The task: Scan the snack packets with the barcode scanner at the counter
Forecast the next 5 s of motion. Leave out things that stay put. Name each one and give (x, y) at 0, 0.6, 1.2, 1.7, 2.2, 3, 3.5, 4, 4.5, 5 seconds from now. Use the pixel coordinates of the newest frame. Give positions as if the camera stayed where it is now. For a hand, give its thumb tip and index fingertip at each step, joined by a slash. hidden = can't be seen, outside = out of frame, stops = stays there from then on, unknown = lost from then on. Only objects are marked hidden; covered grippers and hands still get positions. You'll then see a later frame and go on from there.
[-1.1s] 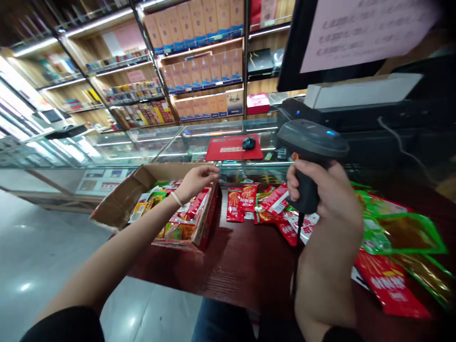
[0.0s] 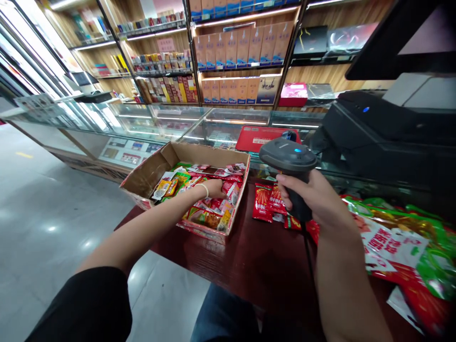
black handheld barcode scanner: (291, 171) (300, 170) (259, 182) (302, 169) outside outside (294, 170) (272, 175) (278, 172) (255, 180)
red snack packet with white stripe: (229, 194) (210, 155) (201, 135) (211, 141) (307, 172) (334, 204) stops
small yellow and white snack packet: hidden hidden hidden hidden hidden hidden hidden hidden (214, 173) (211, 158)
left hand: (225, 199)/(221, 193) (212, 159)/(210, 156) (203, 147)/(201, 141) (210, 151)/(208, 146) (293, 180)/(290, 174) (291, 171)/(287, 167) (216, 169)/(213, 167) (204, 194)/(209, 187) (217, 174)/(213, 171) (209, 157)/(206, 156)
right hand: (274, 176)/(283, 187) (282, 174)/(290, 186) (252, 197)/(250, 181) (287, 178)/(292, 177) outside (436, 173)/(426, 178) (279, 177)/(287, 184) (259, 180)/(269, 186) (264, 178)/(276, 190) (249, 192)/(249, 177)

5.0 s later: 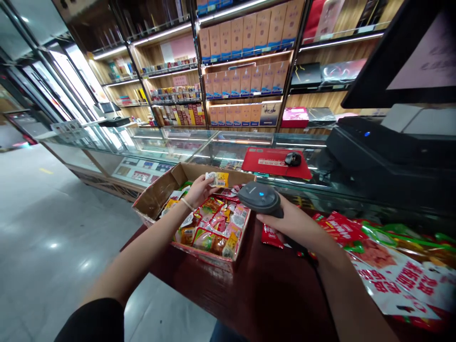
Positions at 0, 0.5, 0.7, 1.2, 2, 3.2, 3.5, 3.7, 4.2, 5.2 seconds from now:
black handheld barcode scanner: (263, 203) (268, 202) (304, 195) (452, 200) (455, 200) (306, 193) (308, 193) (309, 192) (274, 196) (450, 197)
small yellow and white snack packet: (218, 179) (217, 179) (221, 179) (288, 200) (336, 254) stops
red-edged orange snack packet: hidden hidden hidden hidden hidden (214, 207) (216, 204) (216, 202) (225, 187) (252, 174)
left hand: (216, 178)/(213, 177) (215, 178)/(213, 176) (221, 179)/(219, 177) (295, 198)/(292, 193) (311, 201)/(304, 197) (212, 217)/(206, 206) (213, 217)/(211, 203) (221, 202)/(219, 196) (225, 188)/(221, 182) (255, 176)/(244, 169)
right hand: (258, 216)/(256, 199) (262, 215)/(261, 201) (294, 203)/(297, 200) (422, 202)/(418, 206) (425, 200)/(419, 205) (291, 200)/(300, 203) (293, 201)/(300, 202) (294, 200)/(300, 202) (267, 206)/(273, 199) (420, 197)/(422, 202)

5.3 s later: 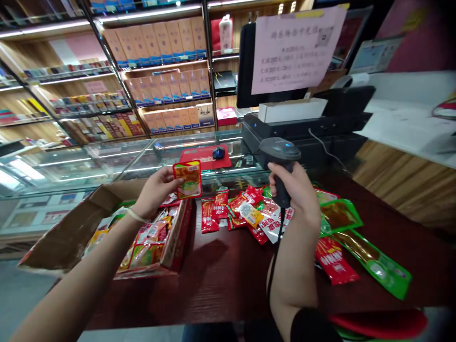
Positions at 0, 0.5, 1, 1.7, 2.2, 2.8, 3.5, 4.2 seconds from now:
black handheld barcode scanner: (280, 161) (330, 166) (287, 160) (192, 185) (191, 187) (195, 185) (197, 181) (210, 174)
red-edged orange snack packet: (188, 179) (261, 201) (257, 206) stops
white snack packet with red lettering: hidden hidden hidden hidden (159, 209) (158, 209) (128, 173) (149, 177)
left hand: (186, 180)/(180, 175) (253, 193)/(260, 195) (221, 188)/(223, 187) (150, 193)/(150, 192) (160, 212)/(164, 199) (161, 215)/(163, 200) (118, 173)/(140, 173) (138, 167)/(157, 167)
right hand: (268, 164)/(275, 167) (313, 166)/(323, 170) (276, 164)/(280, 165) (181, 193)/(194, 191) (181, 194)/(191, 190) (185, 191)/(195, 188) (185, 190)/(198, 190) (197, 182)/(209, 187)

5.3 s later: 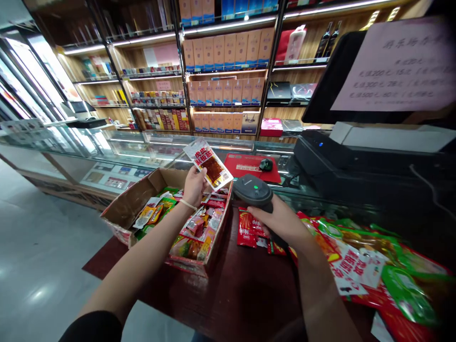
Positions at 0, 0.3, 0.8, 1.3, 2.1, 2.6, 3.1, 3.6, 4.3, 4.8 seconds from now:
black handheld barcode scanner: (256, 199) (316, 187) outside outside (273, 215) (245, 206) (274, 206) (343, 221) (307, 239) (339, 235)
white snack packet with red lettering: (209, 164) (223, 167) (309, 210) (349, 245) (354, 239) stops
red-edged orange snack packet: hidden hidden hidden hidden hidden (187, 242) (202, 203) (275, 201) (262, 215) (264, 212)
left hand: (210, 168)/(205, 167) (227, 172)/(222, 170) (323, 214)/(313, 211) (365, 245)/(358, 231) (203, 221)/(202, 219) (193, 250)/(194, 243) (203, 200)/(199, 198) (275, 203)/(271, 194) (264, 221)/(260, 215) (263, 218)/(259, 209)
right hand: (248, 208)/(250, 201) (302, 190)/(305, 196) outside outside (259, 222)/(269, 234) (234, 213)/(243, 223) (263, 211)/(267, 215) (328, 223)/(330, 225) (297, 245)/(304, 247) (329, 238)/(332, 246)

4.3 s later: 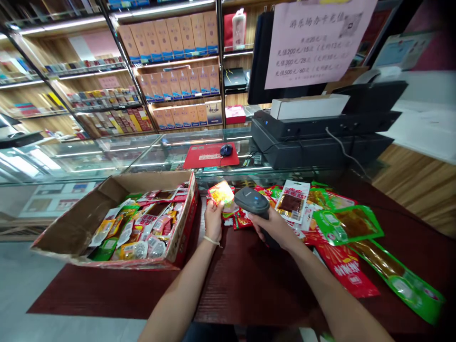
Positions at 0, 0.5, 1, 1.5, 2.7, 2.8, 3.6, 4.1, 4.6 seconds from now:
black handheld barcode scanner: (254, 207) (275, 197) (374, 187) (354, 184) (196, 187) (199, 185) (243, 170) (258, 168) (279, 164)
red-edged orange snack packet: (223, 198) (223, 194) (292, 198) (290, 202) (290, 202) (290, 202) (290, 202) (290, 202) hidden
white snack packet with red lettering: (152, 213) (152, 213) hidden hidden (159, 209) (158, 208) (158, 172) (212, 171) (219, 174)
left hand: (224, 202)/(222, 198) (221, 200)/(219, 193) (287, 195)/(283, 188) (282, 199)/(285, 191) (163, 220)/(154, 211) (163, 220)/(155, 214) (158, 174)/(158, 172) (210, 173)/(206, 174) (218, 177)/(213, 177)
right hand: (246, 215)/(254, 215) (266, 201)/(272, 207) (360, 186)/(362, 193) (340, 184)/(341, 191) (185, 193)/(195, 197) (188, 192)/(197, 195) (231, 177)/(238, 183) (249, 177)/(256, 180) (267, 168)/(274, 173)

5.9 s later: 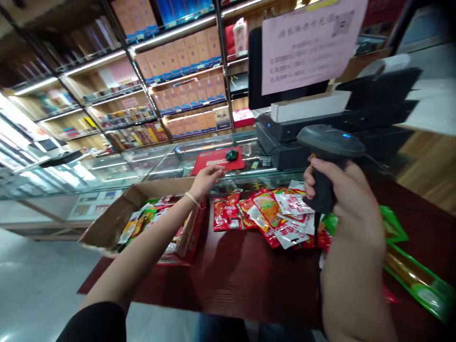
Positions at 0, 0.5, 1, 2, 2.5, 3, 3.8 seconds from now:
black handheld barcode scanner: (327, 160) (223, 188) (208, 198) (214, 194) (213, 195) (284, 162) (391, 155)
small pink and white snack packet: hidden hidden (170, 222) (167, 184) (169, 184) (197, 174) (327, 198)
left hand: (224, 171)/(225, 171) (183, 190)/(182, 190) (172, 234)/(180, 222) (181, 183)/(183, 180) (181, 182)/(185, 181) (199, 175)/(197, 172) (276, 186)/(276, 180)
right hand: (309, 160)/(312, 162) (212, 196)/(220, 199) (198, 208)/(208, 214) (205, 203)/(215, 200) (206, 204)/(214, 205) (270, 168)/(278, 171) (369, 155)/(367, 161)

